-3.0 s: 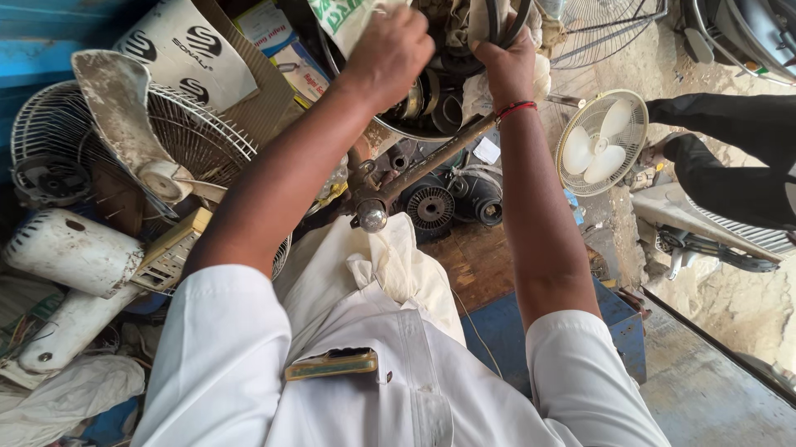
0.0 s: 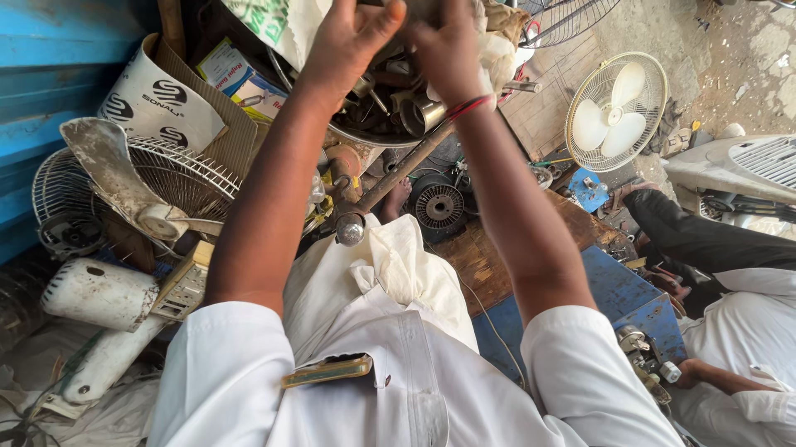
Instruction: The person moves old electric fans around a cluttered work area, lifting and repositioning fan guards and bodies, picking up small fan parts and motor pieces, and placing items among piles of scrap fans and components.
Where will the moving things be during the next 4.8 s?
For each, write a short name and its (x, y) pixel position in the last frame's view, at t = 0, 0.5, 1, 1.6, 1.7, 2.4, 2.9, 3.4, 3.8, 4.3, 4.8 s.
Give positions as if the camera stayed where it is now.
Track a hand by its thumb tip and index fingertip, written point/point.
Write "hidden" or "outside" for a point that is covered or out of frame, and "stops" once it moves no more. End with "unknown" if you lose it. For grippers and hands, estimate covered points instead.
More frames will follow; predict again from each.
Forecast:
bunch of grey rubber gasket rings: (417, 15) (345, 44) (365, 23) (363, 30) (363, 31) hidden hidden (277, 41) (274, 36) (269, 36) (268, 42)
dirty brown rag: (498, 21) (383, 10) outside outside outside hidden hidden outside outside stops
crumpled white plastic bag: (494, 60) (494, 60) (494, 60) (494, 60) (494, 60) (484, 21) outside (467, 15) stops
left hand: (402, 4)/outside outside outside stops
right hand: (401, 5)/outside (383, 131)/(369, 116) (357, 57)/(341, 22) (395, 89)/(382, 67) (384, 78)/(373, 56) (411, 43)/(409, 33) (452, 6)/outside outside (363, 50)/(349, 32) (406, 37)/(407, 37) (399, 32)/(412, 33)

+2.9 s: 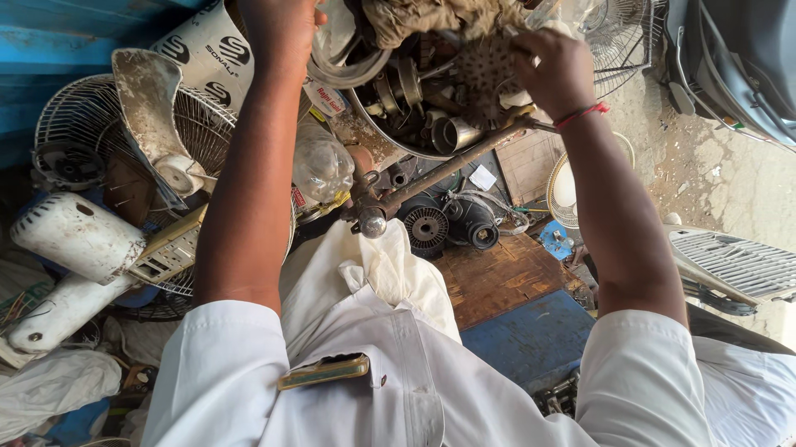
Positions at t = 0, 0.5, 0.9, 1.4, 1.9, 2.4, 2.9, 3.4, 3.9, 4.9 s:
crumpled white plastic bag: (553, 35) (544, 61) (544, 61) (544, 61) (544, 61) (544, 61) (544, 61) (544, 61) (544, 61) (551, 84)
right hand: (512, 51)/(509, 32) outside (427, 65)/(419, 47) (457, 66)/(456, 66) (449, 60)/(458, 65) (456, 77)/(457, 76) (456, 64)/(457, 64) (464, 60)/(462, 48) (460, 67)/(458, 65) (475, 41)/(502, 17)

